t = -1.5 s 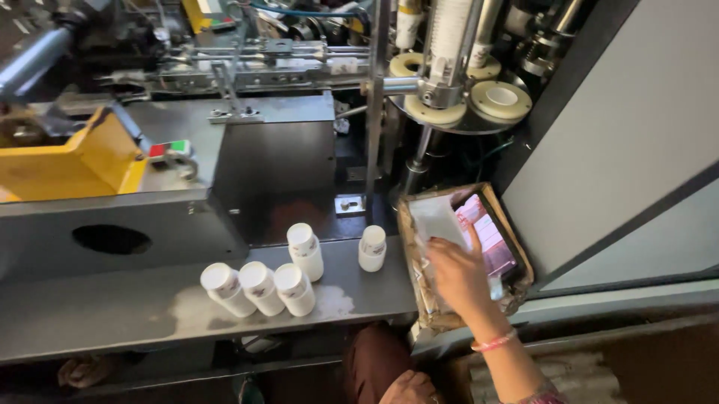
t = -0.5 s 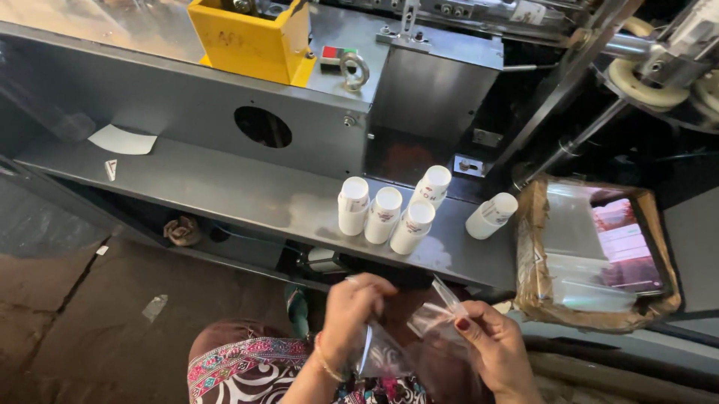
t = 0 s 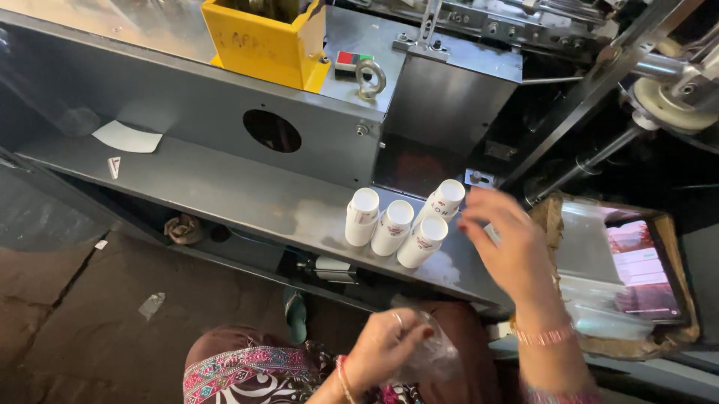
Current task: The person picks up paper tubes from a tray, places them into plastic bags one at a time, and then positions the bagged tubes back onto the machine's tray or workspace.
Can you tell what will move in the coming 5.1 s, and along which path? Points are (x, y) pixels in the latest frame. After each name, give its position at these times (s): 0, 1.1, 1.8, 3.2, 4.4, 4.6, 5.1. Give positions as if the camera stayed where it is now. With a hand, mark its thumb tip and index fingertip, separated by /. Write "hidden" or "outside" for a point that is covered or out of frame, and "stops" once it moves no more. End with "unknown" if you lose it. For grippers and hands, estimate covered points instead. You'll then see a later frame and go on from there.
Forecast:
clear plastic bag: (427, 350) (439, 376) (467, 351) outside hidden hidden hidden
clear plastic bag: hidden hidden hidden hidden (430, 326) (487, 348) (437, 346)
short stack of white paper cups: (443, 202) (443, 202) (443, 202) outside hidden hidden hidden
left hand: (427, 330)/(420, 331) (415, 348)/(428, 330) (440, 327)/(445, 331) outside/(476, 396) (407, 303)/(408, 300) (418, 304)/(428, 291) (417, 298)/(411, 317)
right hand: (465, 227)/(467, 213) (477, 369)/(474, 368) (464, 306)/(464, 308) outside (461, 340)/(458, 347) (456, 316)/(443, 309) (438, 299)/(437, 300)

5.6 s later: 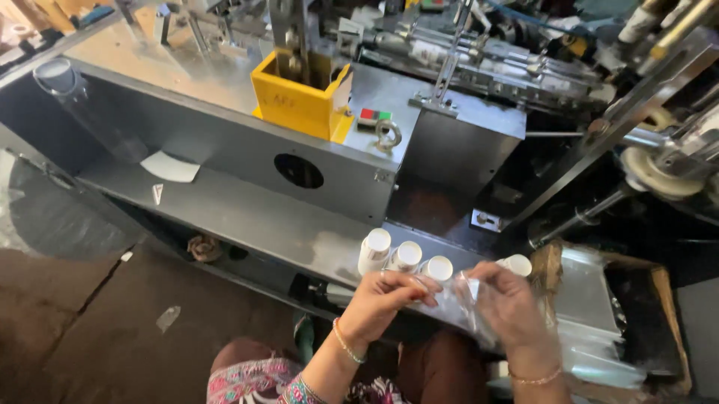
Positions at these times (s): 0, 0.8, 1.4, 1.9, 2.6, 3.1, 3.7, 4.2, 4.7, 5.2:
clear plastic bag: (463, 303) (433, 355) (443, 399) hidden hidden hidden hidden hidden hidden hidden
short stack of white paper cups: (436, 273) (435, 369) outside hidden hidden hidden hidden hidden hidden hidden
long stack of white paper cups: outside outside outside outside outside (671, 183) (429, 333) (475, 284) (461, 290) (449, 278)
left hand: (425, 297)/(433, 301) (429, 306)/(436, 298) (457, 399)/(453, 382) (469, 313)/(465, 317) (464, 311)/(461, 309) (458, 307)/(457, 305) (346, 281)/(386, 267) (434, 327)/(424, 301) (431, 318)/(415, 291) (395, 316)/(401, 301)
right hand: (483, 281)/(474, 277) (441, 336)/(436, 332) outside (689, 382)/(676, 369) outside outside (473, 366)/(465, 335) (518, 306)/(511, 255) (448, 315)/(449, 276) (432, 300)/(439, 264)

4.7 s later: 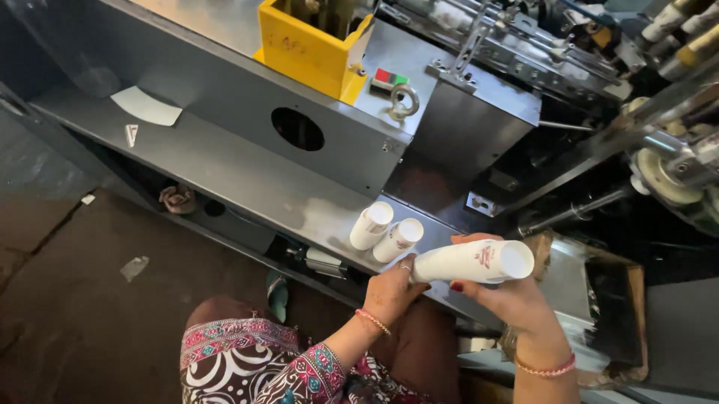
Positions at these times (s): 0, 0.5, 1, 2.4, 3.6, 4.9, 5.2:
short stack of white paper cups: (502, 258) (502, 258) (502, 258) (502, 258) (496, 263) (462, 208) (462, 208)
long stack of white paper cups: (472, 261) (461, 249) (458, 247) (428, 261) stops
left hand: (428, 286)/(415, 258) (394, 281)/(401, 267) (398, 286)/(415, 268) (390, 290)/(407, 267) (397, 294)/(412, 274) (390, 286)/(396, 276) (456, 312)/(459, 307)
right hand: (459, 285)/(463, 247) (440, 269)/(451, 234) (439, 269)/(453, 236) (431, 284)/(431, 267) (498, 270)/(515, 245) (428, 273)/(444, 253) outside

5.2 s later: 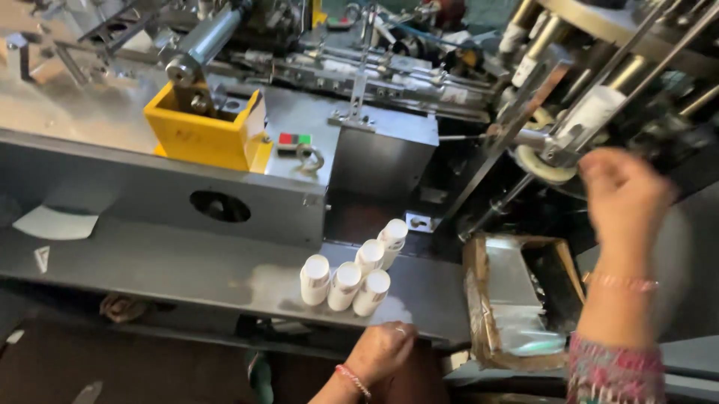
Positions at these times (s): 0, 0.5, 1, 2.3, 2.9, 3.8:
long stack of white paper cups: (372, 292) (372, 292) (372, 292) (367, 291) (364, 288) (359, 282)
small stack of white paper cups: (590, 116) hidden hidden (379, 279) (372, 278) (404, 266)
left hand: (410, 338)/(412, 332) (422, 335)/(420, 332) (414, 332)/(414, 330) (346, 326)/(353, 304) stops

